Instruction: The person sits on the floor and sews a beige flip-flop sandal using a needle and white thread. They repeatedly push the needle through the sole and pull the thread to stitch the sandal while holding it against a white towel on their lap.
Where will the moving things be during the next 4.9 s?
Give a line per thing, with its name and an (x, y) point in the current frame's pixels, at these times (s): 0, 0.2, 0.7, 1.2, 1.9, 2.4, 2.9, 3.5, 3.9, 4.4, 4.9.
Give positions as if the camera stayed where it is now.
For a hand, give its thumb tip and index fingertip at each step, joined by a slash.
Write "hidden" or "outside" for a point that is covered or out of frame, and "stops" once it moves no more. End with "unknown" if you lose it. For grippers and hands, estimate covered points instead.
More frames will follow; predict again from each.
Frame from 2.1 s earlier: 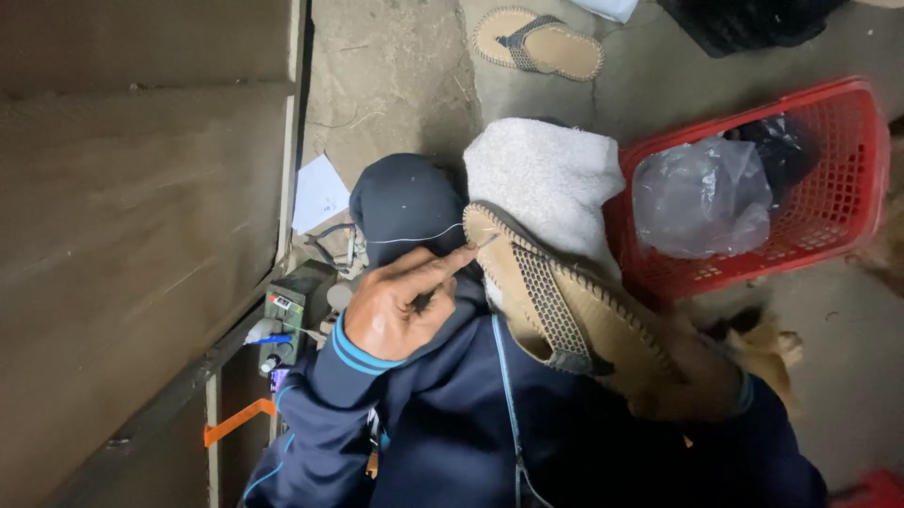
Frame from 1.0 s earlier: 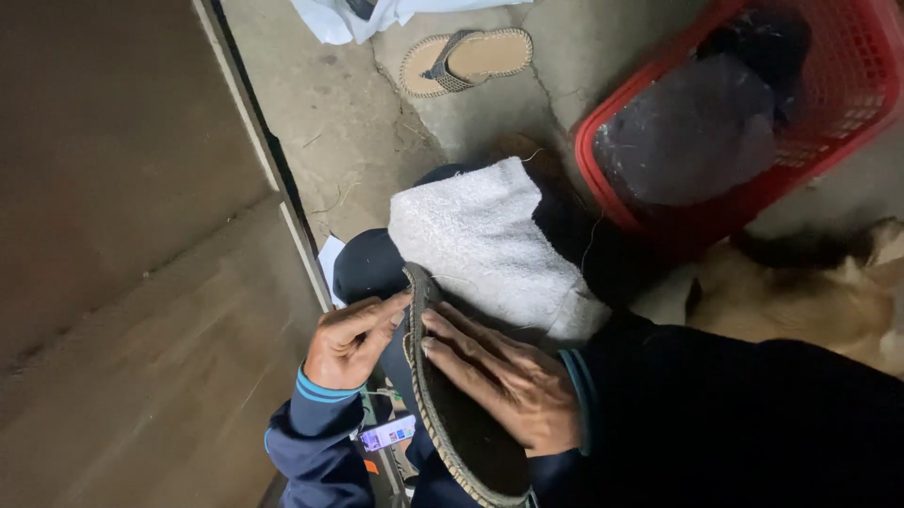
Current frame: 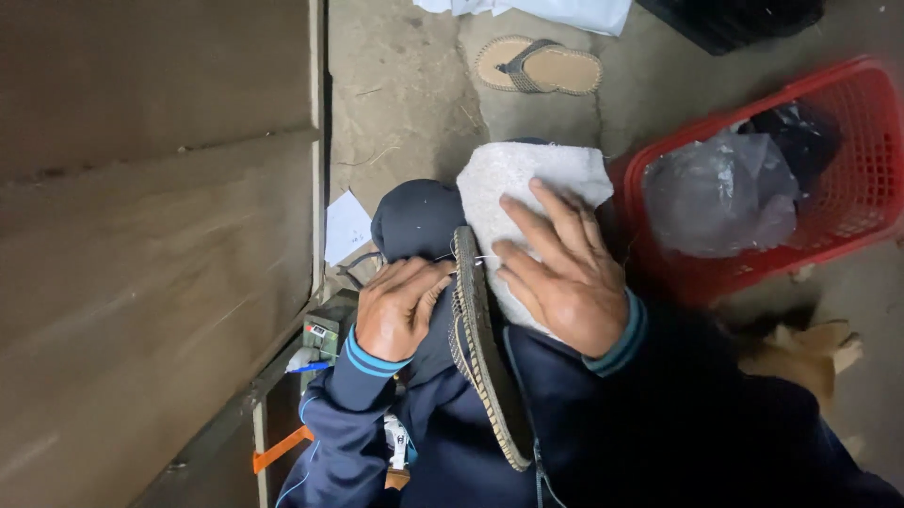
beige flip-flop sandal: (486, 347) (483, 348) (487, 347) (487, 338) (486, 336) (462, 331) (501, 322) (511, 321) (510, 319) (502, 323) (502, 323)
sewing awl needle: (455, 267) (451, 272) (455, 271) (451, 264) (400, 291) (399, 287) (432, 317) (418, 307) (408, 300) (254, 397) hidden
white thread: (480, 258) (480, 258) (481, 262) (483, 256) (431, 263) (434, 263) (452, 278) (456, 264) (444, 266) (339, 321) (478, 264)
left hand: (443, 281)/(453, 269) (435, 283)/(449, 267) (449, 277)/(457, 276) (459, 268)/(452, 269) (418, 291)/(403, 313) (418, 285)/(412, 276) (445, 317)/(438, 323) (441, 255)/(435, 246) (431, 290)/(430, 290) (165, 397)/(195, 409) (431, 285)/(415, 250)
right hand: (495, 266)/(502, 252) (507, 304)/(507, 302) (495, 274)/(486, 260) (515, 276)/(495, 227) (505, 294)/(497, 310) (458, 423)/(459, 309) (535, 361)/(514, 296) (554, 358)/(541, 331) (553, 357)/(537, 321) (654, 286)/(639, 308) (540, 341)/(524, 295)

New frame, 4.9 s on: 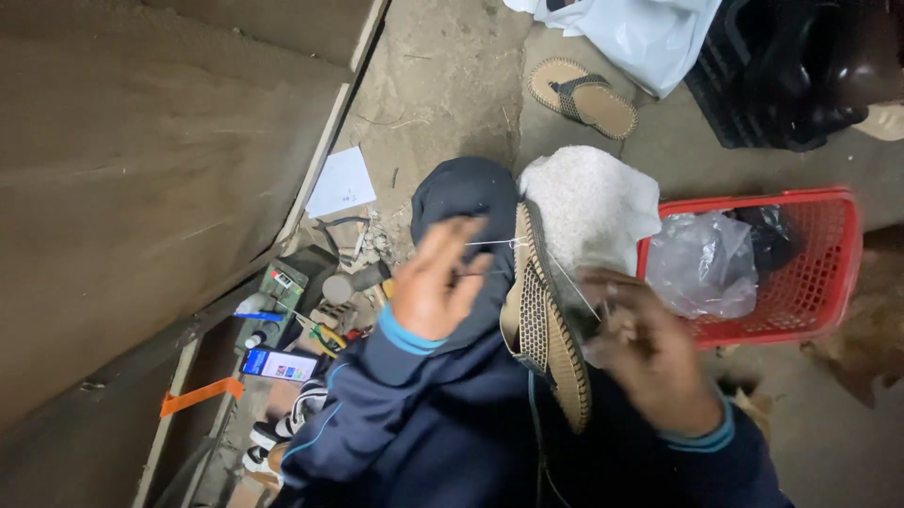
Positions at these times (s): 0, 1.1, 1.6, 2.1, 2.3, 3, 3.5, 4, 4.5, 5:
beige flip-flop sandal: (542, 316) (581, 308) (624, 301) (624, 303) (626, 301) (682, 297) (614, 323) (607, 322) (610, 322) (541, 332)
sewing awl needle: hidden (517, 272) (546, 265) (579, 257) (579, 256) (590, 241) (578, 238) (564, 233) hidden hidden
white thread: (544, 254) (452, 243) (598, 247) stops
left hand: (485, 260)/(483, 222) (514, 273)/(533, 249) (530, 278)/(538, 239) (549, 286)/(567, 259) (547, 285)/(565, 258) (547, 273)/(575, 259) (531, 256)/(567, 237) (544, 247)/(561, 231) (540, 254)/(559, 243) (489, 261)/(512, 241)
right hand: (588, 342)/(590, 295) (609, 373)/(611, 332) (696, 332)/(679, 316) (695, 331)/(687, 303) (697, 330)/(687, 304) unknown

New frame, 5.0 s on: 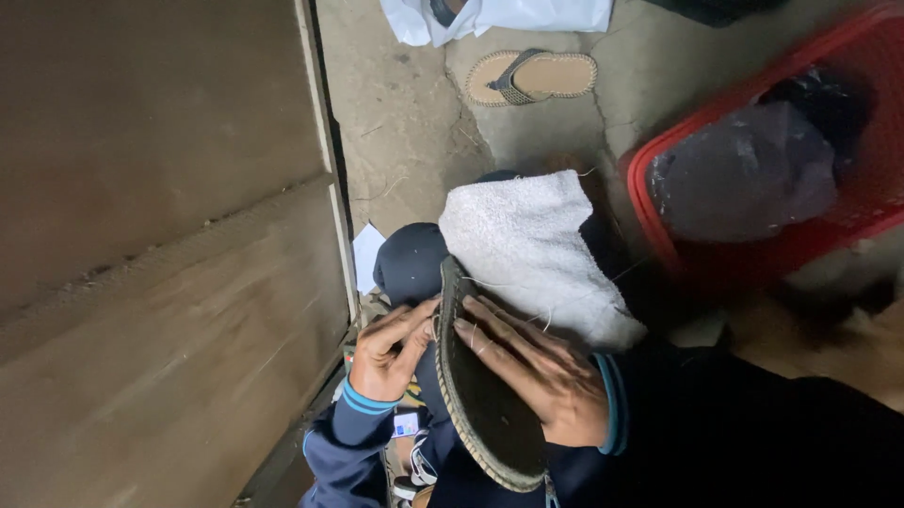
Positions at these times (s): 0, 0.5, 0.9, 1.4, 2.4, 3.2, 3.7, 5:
beige flip-flop sandal: (477, 378) (483, 352) (484, 346) (486, 351) (474, 342) (479, 345) (573, 272) (480, 352)
left hand: (431, 319)/(441, 293) (425, 293)/(447, 274) (433, 292)/(445, 266) (434, 292)/(447, 268) (437, 289)/(448, 266) (430, 287)/(446, 259) (434, 311)/(443, 277) (431, 302)/(445, 274)
right hand: (480, 377)/(461, 316) (482, 315)/(455, 292) (482, 315)/(460, 285) (498, 348)/(464, 290) (484, 330)/(454, 289) (486, 329)/(460, 289) (606, 295)/(634, 245) (499, 376)/(462, 294)

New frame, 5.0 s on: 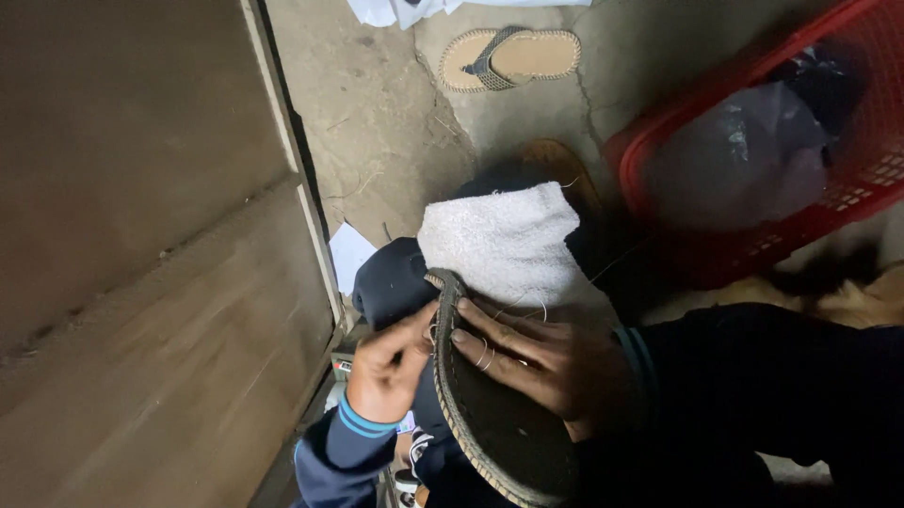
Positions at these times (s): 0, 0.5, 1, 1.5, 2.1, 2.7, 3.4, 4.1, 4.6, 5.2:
beige flip-flop sandal: (483, 395) (488, 393) (488, 395) (461, 416) (478, 411) (472, 403) (480, 396) (489, 390) (482, 403) (469, 412)
white thread: (484, 356) (484, 356) (484, 356) (485, 299) (461, 335) (476, 325) (431, 334) (423, 336) (417, 337) (428, 332)
left hand: (426, 341)/(438, 304) (430, 332)/(444, 297) (434, 323)/(446, 295) (409, 353)/(427, 332) (431, 360)/(440, 335) (432, 350)/(442, 339) (440, 351)/(417, 361) (448, 339)/(427, 354) (425, 358)/(386, 373) (396, 377)/(382, 391)
right hand: (506, 424)/(461, 338) (518, 428)/(464, 335) (512, 394)/(463, 339) (603, 262)/(596, 246) (511, 407)/(508, 406) (491, 347)/(454, 313) (477, 318)/(426, 330) (488, 315)/(433, 321) (469, 337)/(438, 338) (477, 346)/(428, 325)

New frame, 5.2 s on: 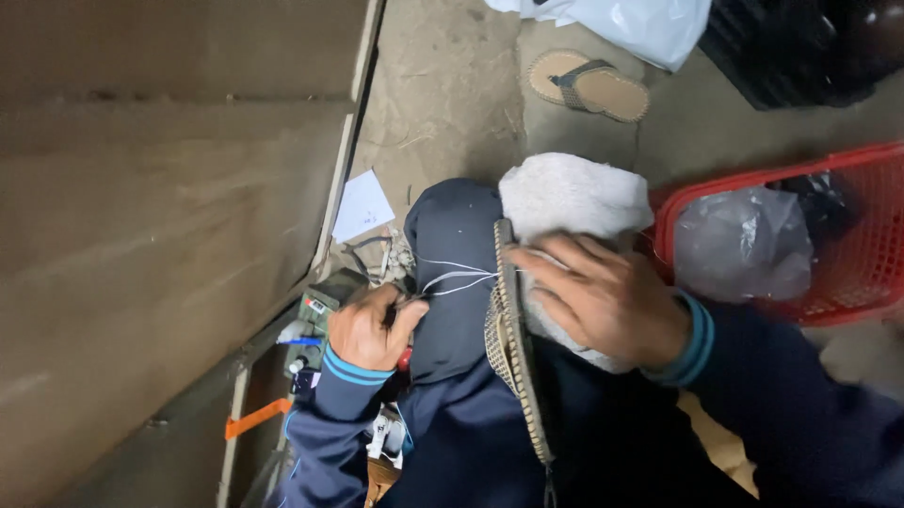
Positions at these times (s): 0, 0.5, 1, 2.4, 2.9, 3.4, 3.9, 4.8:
beige flip-flop sandal: (514, 341) (511, 342) (539, 329) (559, 318) (557, 314) (550, 318) (557, 307) (567, 314)
sewing awl needle: hidden (424, 302) (485, 298) (222, 373) (486, 298) (504, 302) (520, 303) (518, 304)
white thread: (460, 278) (466, 263) (500, 279) (307, 305) (484, 255) (654, 262) (442, 255) (437, 258)
left hand: (425, 303)/(397, 316) (406, 270)/(453, 305) (488, 302)/(473, 319) (88, 379)/(130, 365) (486, 276)/(479, 237) (501, 285)/(514, 261) (519, 289)/(529, 266) (517, 285)/(522, 262)
right hand: (543, 284)/(504, 250) (591, 401)/(581, 410) (568, 390)/(570, 325) (614, 369)/(608, 337) (602, 370)/(601, 322) (841, 262)/(795, 275) (586, 397)/(593, 300) (610, 382)/(618, 346)

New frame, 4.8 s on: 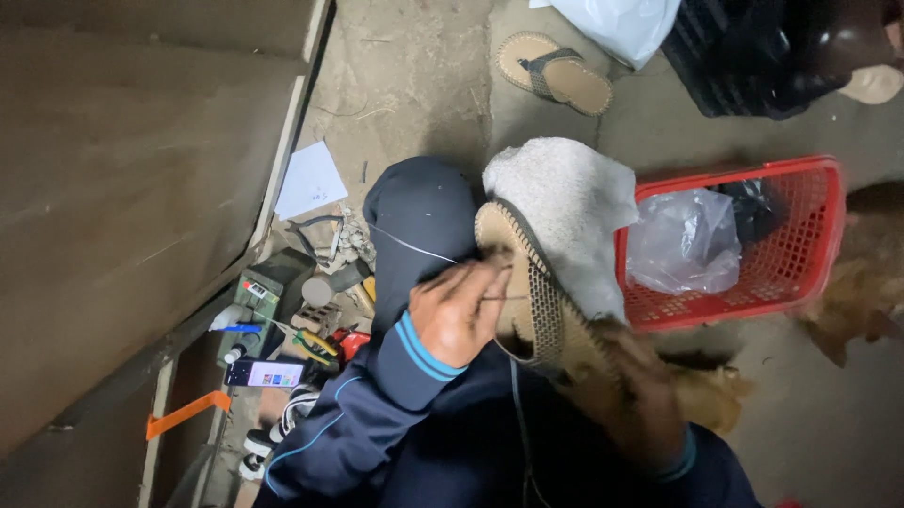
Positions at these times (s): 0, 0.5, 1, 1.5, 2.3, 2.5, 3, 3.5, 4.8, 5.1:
beige flip-flop sandal: (545, 308) (596, 294) (600, 292) (605, 295) (508, 344) (528, 336) (546, 323) (550, 320) (532, 326) (534, 326)
sewing awl needle: (500, 298) (476, 255) (570, 261) (566, 257) hidden hidden hidden hidden hidden hidden
white thread: (417, 247) (536, 336) stops
left hand: (499, 278)/(505, 254) (461, 308)/(460, 269) (537, 304)/(550, 271) (530, 306)/(552, 262) (445, 288)/(462, 264) (459, 273)/(484, 248) (483, 262)/(505, 244) (492, 253)/(517, 246) (478, 258)/(493, 239) (476, 260)/(492, 238)
right hand: (579, 374)/(588, 339) (687, 307)/(694, 340) (693, 301)/(666, 297) (669, 340)/(659, 313) (531, 353)/(529, 320) (569, 353)/(536, 310) (641, 396)/(527, 312) (608, 401)/(536, 336) (561, 341)/(528, 311) (573, 352)/(530, 310)

